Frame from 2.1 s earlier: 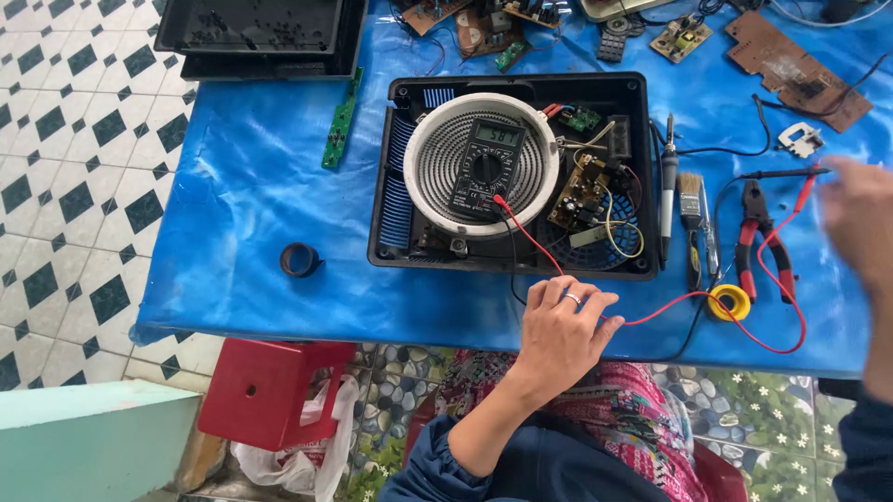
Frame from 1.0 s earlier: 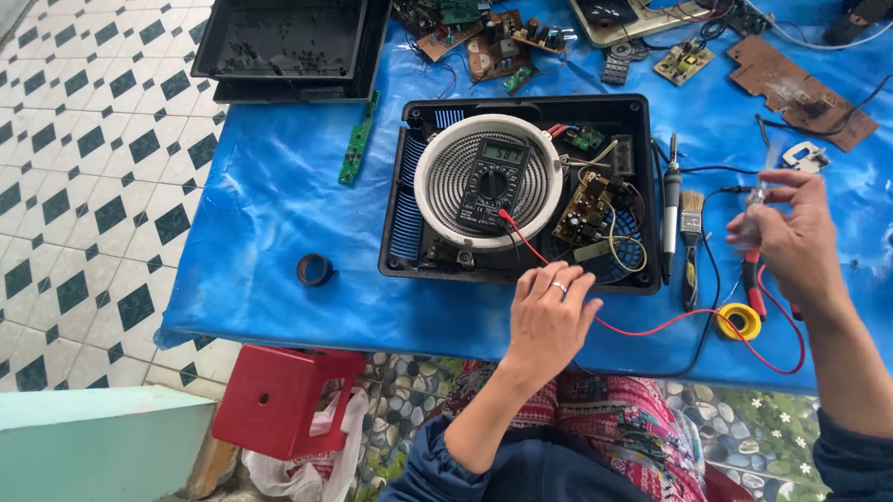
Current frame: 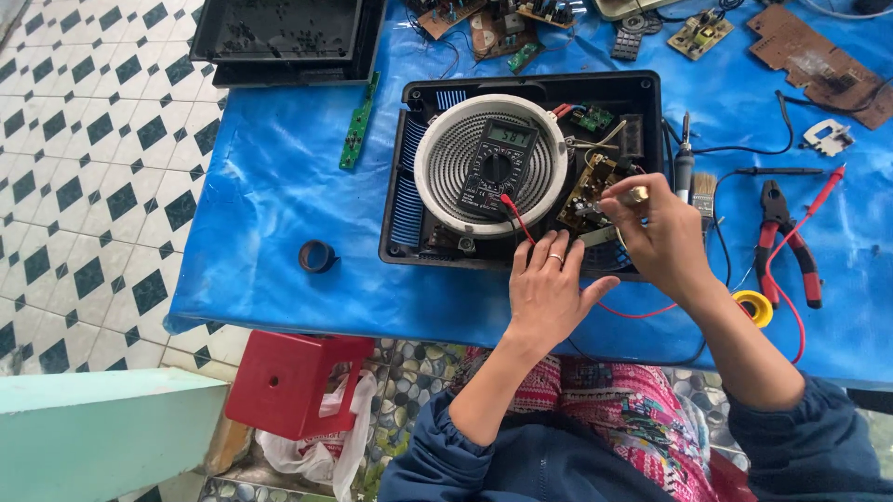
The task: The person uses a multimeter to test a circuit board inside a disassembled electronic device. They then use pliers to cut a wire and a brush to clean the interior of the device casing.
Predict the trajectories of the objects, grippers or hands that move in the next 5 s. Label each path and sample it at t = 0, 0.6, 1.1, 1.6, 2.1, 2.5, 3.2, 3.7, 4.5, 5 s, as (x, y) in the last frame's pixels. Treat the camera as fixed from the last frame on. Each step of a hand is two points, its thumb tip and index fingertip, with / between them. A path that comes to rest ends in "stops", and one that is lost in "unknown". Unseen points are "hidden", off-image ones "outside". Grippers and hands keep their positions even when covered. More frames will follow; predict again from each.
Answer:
clear tester screwdriver: (628, 199) (603, 194) (619, 180) (630, 171) (632, 171) (640, 194) (756, 218) (729, 224) stops
soldering iron: (684, 174) (684, 174) (684, 174) (684, 174) (684, 174) (684, 174) (684, 174) (684, 174) (700, 181) (703, 279)
left hand: (615, 280)/(579, 242) (613, 278)/(575, 238) (617, 280)/(570, 234) (630, 290)/(572, 233) (628, 284)/(587, 213) (626, 286)/(589, 217) (630, 289)/(587, 217) (631, 287)/(590, 216) (630, 287)/(588, 215) (616, 267)/(597, 226)
right hand: (602, 203)/(614, 194) (590, 198)/(601, 189) (616, 176)/(632, 170) (622, 171)/(637, 162) (625, 171)/(635, 165) (625, 192)/(636, 184) (754, 230)/(774, 235) (711, 238)/(725, 221) (711, 180)/(737, 175) (770, 264)/(752, 243)

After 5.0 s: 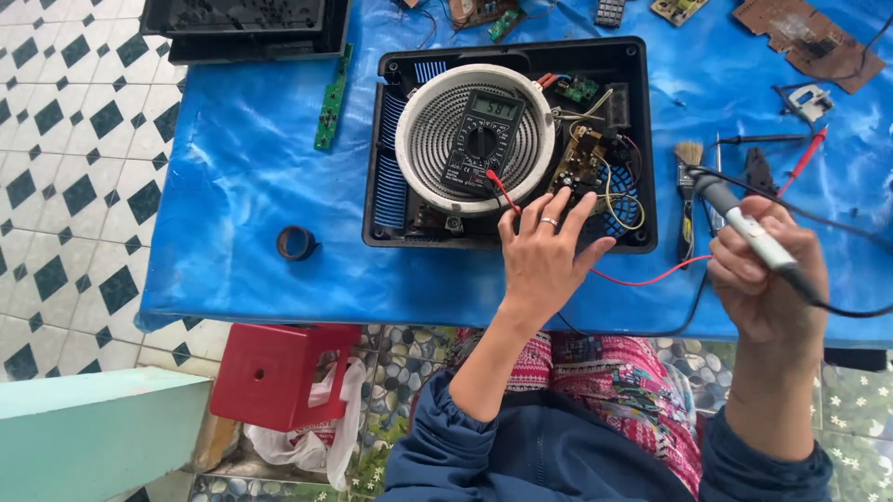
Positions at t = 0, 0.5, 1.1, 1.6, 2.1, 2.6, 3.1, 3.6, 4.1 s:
soldering iron: (748, 230) (807, 287) (773, 424) (885, 231) (682, 173) (862, 237) (811, 295) (871, 275) (872, 322)
yellow solder wire spool: (739, 273) (739, 273) (739, 273) (739, 273) (739, 273) (739, 273) (745, 268) (733, 284) (690, 271)
left hand: (610, 238)/(590, 196) (637, 263)/(624, 227) (677, 349)/(684, 326) (624, 291)/(601, 225) (612, 267)/(570, 216) (643, 270)/(633, 251) (715, 291)/(738, 268) (728, 285)/(723, 284) (681, 300)/(676, 270)
right hand: (765, 226)/(748, 205) (816, 293)/(803, 270) (750, 397)/(758, 406) outside/(886, 233) (633, 151)/(648, 144) (812, 193)/(814, 189) (763, 275)/(777, 255) (830, 237)/(863, 231) (782, 235)/(828, 230)

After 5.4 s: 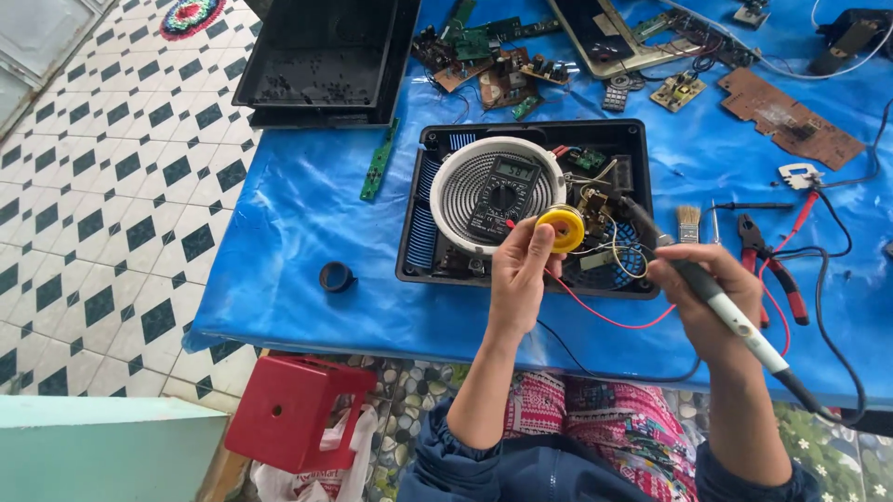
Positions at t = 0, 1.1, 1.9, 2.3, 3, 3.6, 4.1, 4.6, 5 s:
soldering iron: (705, 289) (708, 288) (695, 300) (675, 318) (661, 330) (686, 314) (679, 298) (725, 286) (668, 253)
yellow solder wire spool: (560, 230) (614, 317) (588, 283) (566, 258) (593, 280) (597, 306) (568, 299) (569, 273) (563, 271)
left hand: (546, 232)/(563, 219) (610, 295)/(620, 274) (577, 276)/(608, 260) (543, 248)/(570, 245) (609, 283)/(604, 275) (606, 323)/(609, 285) (567, 297)/(588, 303) (580, 281)/(568, 260) (571, 279)/(565, 255)
right hand: (654, 267)/(666, 253) (642, 265)/(672, 248) (643, 258)/(672, 255) (627, 272)/(648, 270) (623, 296)/(614, 290) (622, 301)/(635, 283) (623, 284)/(637, 272) (689, 240)/(702, 237) (629, 225)/(649, 219)

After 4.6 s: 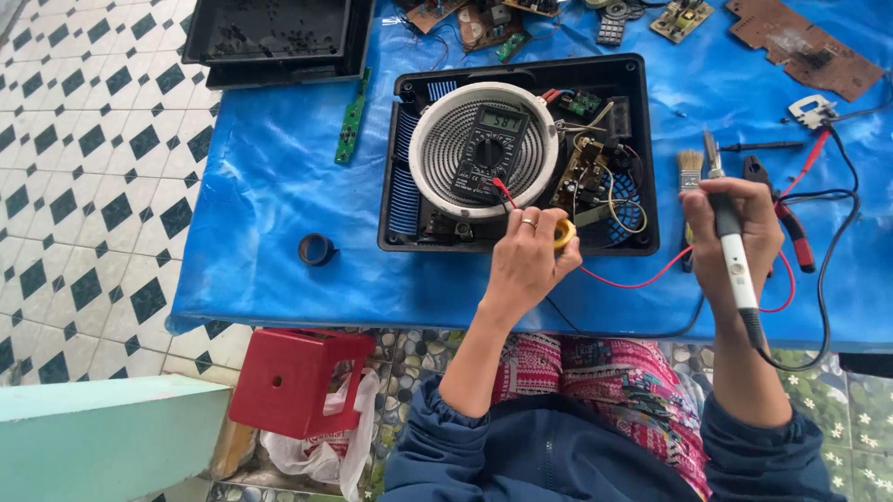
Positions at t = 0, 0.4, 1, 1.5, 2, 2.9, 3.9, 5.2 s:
soldering iron: (730, 240) (668, 206) (635, 207) (660, 208) (651, 214) (643, 211) (646, 215) (664, 218)
yellow solder wire spool: (561, 233) (554, 232) (557, 225) (571, 217) stops
left hand: (573, 241)/(559, 219) (563, 240)/(556, 214) (569, 228)/(552, 209) (584, 221)/(565, 201) (584, 218)/(561, 199) (584, 218)/(561, 201) (585, 219)/(561, 204) (583, 217)/(563, 195)
right hand: (692, 190)/(706, 187) (626, 177)/(647, 169) (602, 186)/(619, 174) (635, 174)/(650, 176) (626, 182)/(639, 184) (620, 183)/(629, 183) (622, 184)/(632, 187) (646, 179)/(654, 182)

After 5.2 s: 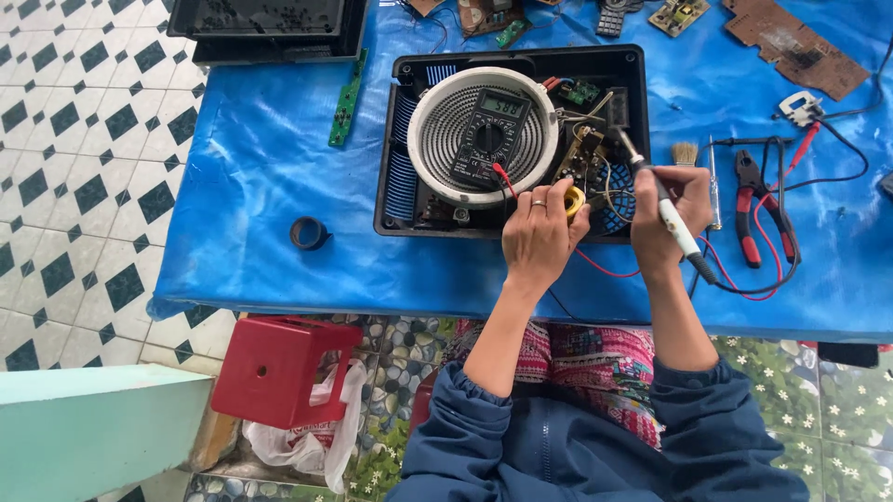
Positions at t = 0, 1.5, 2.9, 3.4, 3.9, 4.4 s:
soldering iron: (664, 208) (661, 211) (646, 247) (627, 254) (634, 248) (651, 209)
yellow solder wire spool: (572, 201) (574, 189) (542, 235) (546, 230) (547, 225) (557, 206)
left hand: (585, 205)/(566, 183) (591, 194)/(572, 169) (553, 242)/(543, 216) (556, 236)/(543, 211) (560, 232)/(547, 205) (569, 211)/(553, 186)
right hand: (648, 169)/(656, 172) (646, 173)/(651, 181) (620, 208)/(629, 218) (605, 219)/(612, 226) (606, 214)/(615, 222) (623, 172)/(635, 181)

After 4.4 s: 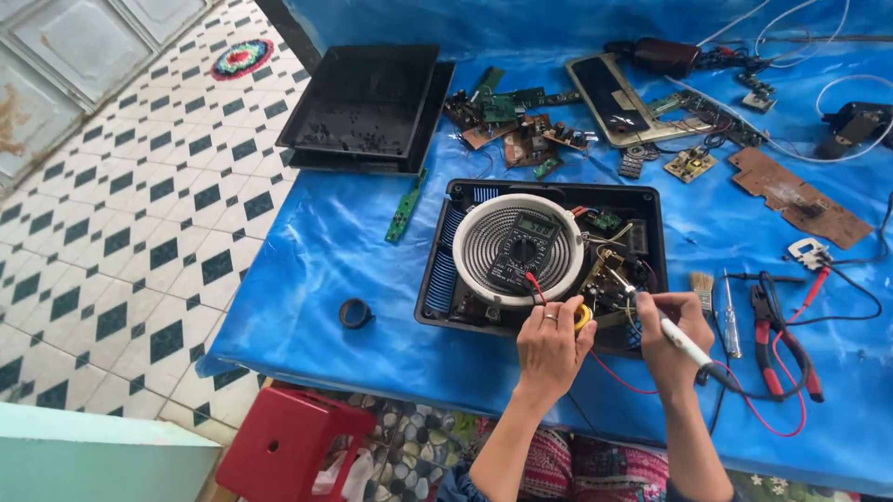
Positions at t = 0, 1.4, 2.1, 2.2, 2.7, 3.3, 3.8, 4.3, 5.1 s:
yellow solder wire spool: (582, 317) (579, 314) (579, 316) (578, 316) (579, 317) (578, 317) (578, 318) (567, 336) (563, 336)
left hand: (593, 322)/(579, 298) (593, 322)/(575, 296) (593, 324)/(573, 297) (593, 323)/(574, 298) (593, 324)/(572, 300) (594, 324)/(573, 300) (594, 324)/(573, 301) (583, 344)/(565, 314) (578, 343)/(558, 316)
right hand: (643, 293)/(654, 303) (648, 301)/(654, 310) (644, 300)/(651, 311) (646, 301)/(653, 311) (644, 300)/(653, 310) (645, 300)/(652, 310) (641, 298)/(648, 308) (644, 300)/(652, 310) (637, 311)/(644, 319)

